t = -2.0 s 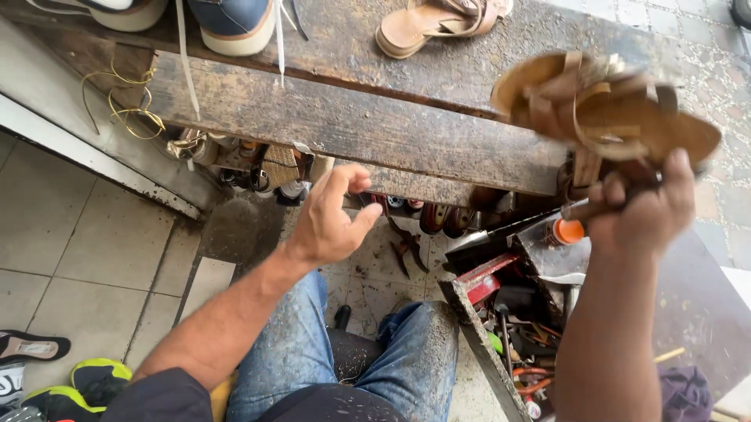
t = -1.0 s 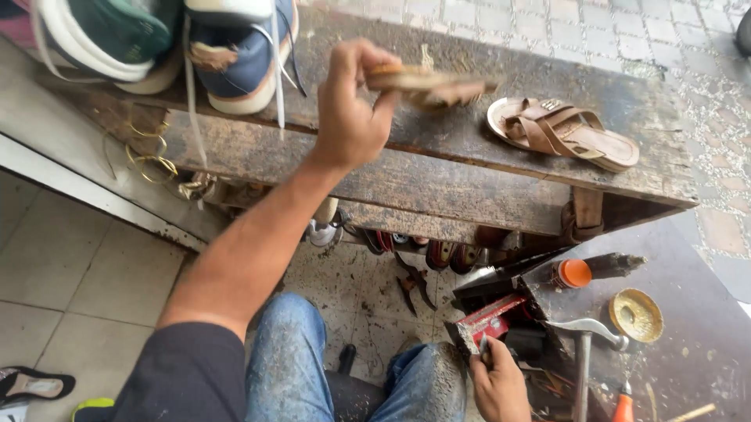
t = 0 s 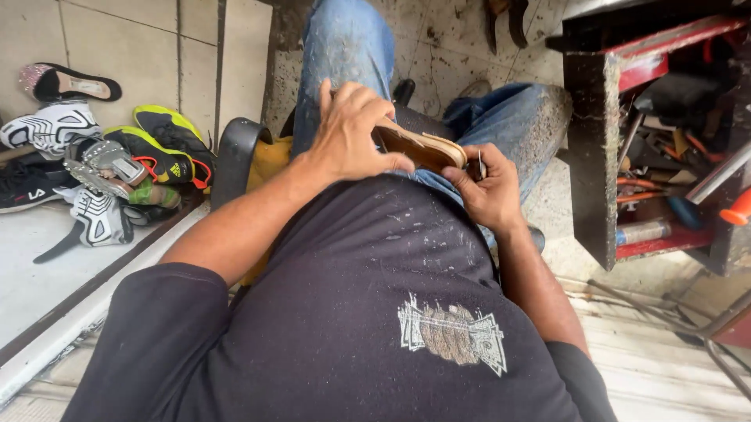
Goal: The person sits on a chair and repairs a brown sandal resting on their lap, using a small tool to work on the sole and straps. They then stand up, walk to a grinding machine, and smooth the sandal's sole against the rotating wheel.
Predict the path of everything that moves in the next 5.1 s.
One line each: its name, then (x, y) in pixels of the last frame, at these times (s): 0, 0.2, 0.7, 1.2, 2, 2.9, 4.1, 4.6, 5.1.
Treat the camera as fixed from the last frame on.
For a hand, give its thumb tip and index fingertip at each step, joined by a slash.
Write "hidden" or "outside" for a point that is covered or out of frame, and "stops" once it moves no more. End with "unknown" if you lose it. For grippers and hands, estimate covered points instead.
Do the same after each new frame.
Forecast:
brown cross-strap sandal: (418, 147) (419, 169) (438, 201) (433, 208) (428, 212) (428, 217) (426, 216) (430, 209) (426, 210)
small cobbler's knife: (479, 164) (480, 192) (471, 202) (455, 203) (450, 211) (452, 221) (458, 222) (469, 240) (450, 206)
left hand: (414, 171)/(386, 124) (411, 177)/(389, 125) (431, 228)/(438, 144) (425, 227)/(430, 149) (423, 231)/(421, 161) (421, 230)/(418, 165) (417, 224)/(412, 165) (421, 219)/(406, 162) (417, 220)/(406, 160)
right hand: (447, 169)/(459, 161) (449, 210)/(455, 186) (465, 260)/(451, 191) (444, 273)/(449, 201) (438, 268)/(461, 217) (440, 270)/(462, 227) (444, 269)/(467, 227) (446, 271)/(478, 241) (441, 263)/(449, 207)

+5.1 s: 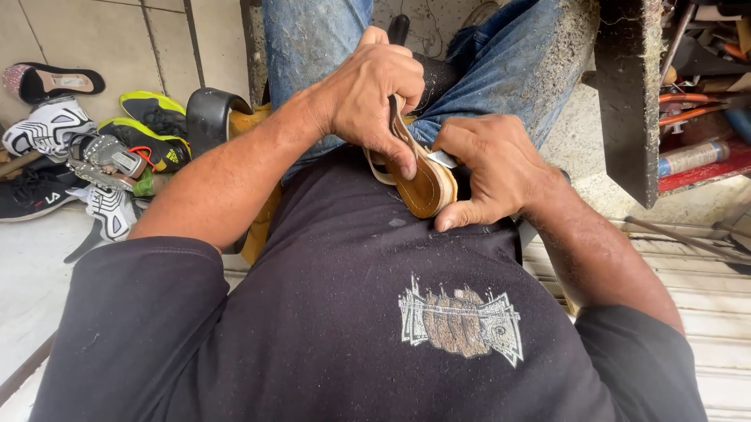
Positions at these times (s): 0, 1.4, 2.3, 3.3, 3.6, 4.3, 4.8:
small cobbler's knife: (444, 159) (454, 180) (451, 190) (455, 188) (453, 183) (460, 190) (460, 186)
left hand: (409, 180)/(389, 111) (432, 211)/(411, 180) (427, 217)/(413, 188) (429, 207)/(421, 181) (429, 208)/(419, 181) (432, 203)/(424, 179) (433, 194)/(423, 172)
right hand: (437, 228)/(445, 160) (440, 230)/(457, 184) (439, 235)/(464, 193) (438, 237)/(458, 189) (434, 240)/(453, 185) (443, 234)/(463, 188) (444, 224)/(466, 187)

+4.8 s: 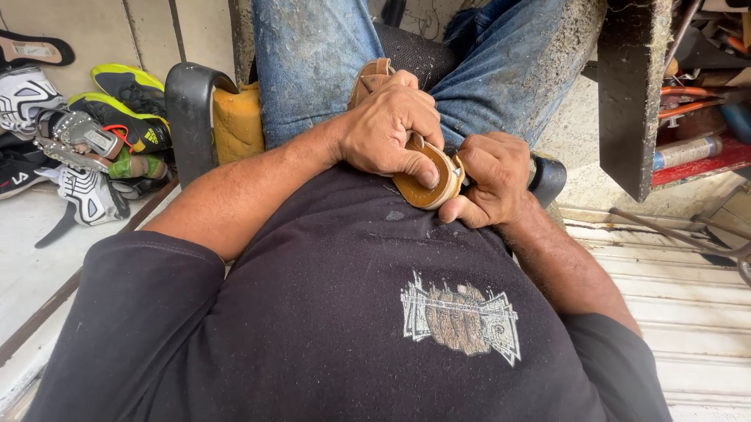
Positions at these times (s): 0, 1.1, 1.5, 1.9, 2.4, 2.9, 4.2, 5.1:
brown cross-strap sandal: (418, 155) (426, 133) (430, 126) (435, 123) (434, 112) (435, 102) (446, 90) (476, 62)
small cobbler's knife: (465, 178) (471, 159) (480, 149) (480, 147) (479, 135) (488, 125) (510, 102) (550, 91)
left hand: (437, 186)/(426, 162) (449, 150)/(438, 133) (460, 119)/(444, 117) (460, 115)/(445, 113) (457, 99)/(439, 100) (467, 84)/(445, 91) (491, 54)/(460, 78) outside/(464, 39)
right hand: (447, 217)/(469, 178) (438, 198)/(469, 156) (434, 181)/(479, 137) (438, 180)/(474, 129) (446, 163)/(478, 136) (442, 157)/(480, 110) (474, 124)/(504, 96) (517, 104)/(534, 95)

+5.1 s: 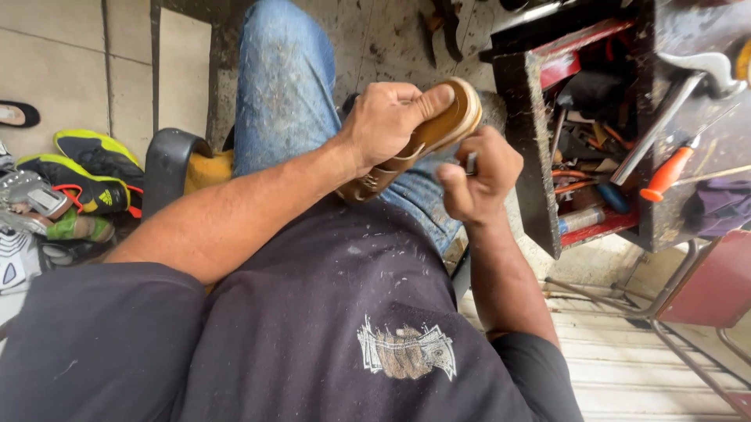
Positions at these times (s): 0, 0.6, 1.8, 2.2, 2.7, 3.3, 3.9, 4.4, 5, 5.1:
brown cross-strap sandal: (418, 141) (455, 170) (432, 185) (425, 187) (423, 184) (420, 182) (419, 177) (442, 191) (440, 173) (429, 185)
small cobbler's knife: (469, 162) (525, 175) (507, 144) (509, 138) (508, 139) (504, 142) (501, 133) (518, 135) (511, 138) (492, 153)
left hand: (452, 91)/(409, 126) (487, 106)/(502, 105) (484, 109)/(486, 138) (487, 106)/(482, 143) (483, 100)/(474, 138) (474, 95)/(466, 133) (479, 81)/(465, 122) (490, 83)/(484, 128) (499, 91)/(475, 111) (482, 112)/(461, 130)
right hand: (447, 168)/(460, 165) (488, 175)/(507, 154) (477, 187)/(504, 152) (479, 184)/(504, 145) (479, 180)/(506, 142) (467, 188)/(499, 150) (452, 177)/(500, 134) (478, 174)/(514, 143) (479, 154)/(502, 140) (463, 169)/(483, 158)

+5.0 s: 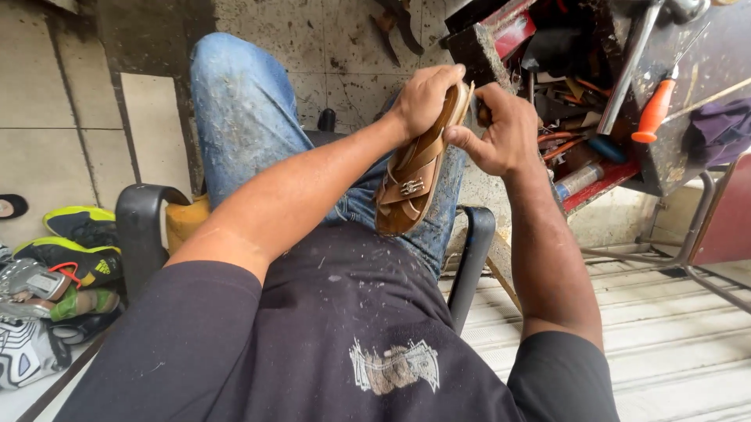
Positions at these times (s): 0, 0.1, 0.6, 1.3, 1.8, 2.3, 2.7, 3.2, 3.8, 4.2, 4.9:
brown cross-strap sandal: (418, 166) (412, 181) (405, 195) (403, 197) (388, 191) (381, 192) stops
small cobbler's knife: (480, 113) (467, 134) (450, 142) (444, 149) (418, 134) (406, 130) (407, 140) (407, 144) (410, 134) (409, 129) (406, 128)
left hand: (456, 68)/(437, 94) (446, 94)/(430, 118) (434, 110)/(421, 135) (427, 111)/(413, 137) (399, 101)/(402, 132) (388, 108)/(388, 134) (388, 107)/(383, 133) (388, 113)/(394, 136) (388, 107)/(385, 132) (388, 105)/(380, 129) (386, 106)/(393, 136)
right hand: (450, 137)/(473, 117) (440, 156)/(460, 141) (426, 169)/(459, 149) (428, 166)/(456, 162) (424, 133)/(419, 136) (411, 128)/(410, 132) (413, 137)/(411, 142) (413, 145)/(411, 149) (418, 133)/(418, 145) (417, 124)/(415, 133) (410, 124)/(411, 135)

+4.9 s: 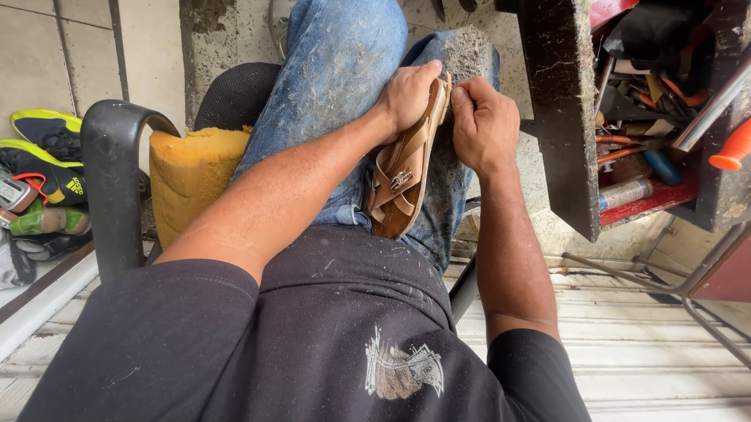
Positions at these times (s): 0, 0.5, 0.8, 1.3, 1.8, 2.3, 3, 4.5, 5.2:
brown cross-strap sandal: (407, 164) (406, 163) (407, 164) (407, 164) (409, 164) (408, 165) (409, 164) outside outside
small cobbler's knife: (453, 94) (446, 99) (447, 117) (444, 122) (444, 125) (443, 127) (442, 123) (598, 63) outside
left hand: (436, 60)/(435, 100) (434, 62)/(424, 93) (435, 67)/(423, 95) (434, 62)/(422, 95) (437, 66)/(421, 93) (436, 63)/(418, 93) (437, 60)/(421, 91) outside outside
right hand: (459, 90)/(457, 103) (455, 94)/(452, 107) (454, 116)/(450, 126) (453, 121)/(449, 130) (454, 126)/(448, 137) (451, 128)/(448, 138) (452, 125)/(446, 137) (542, 65)/(588, 30) (580, 18)/outside

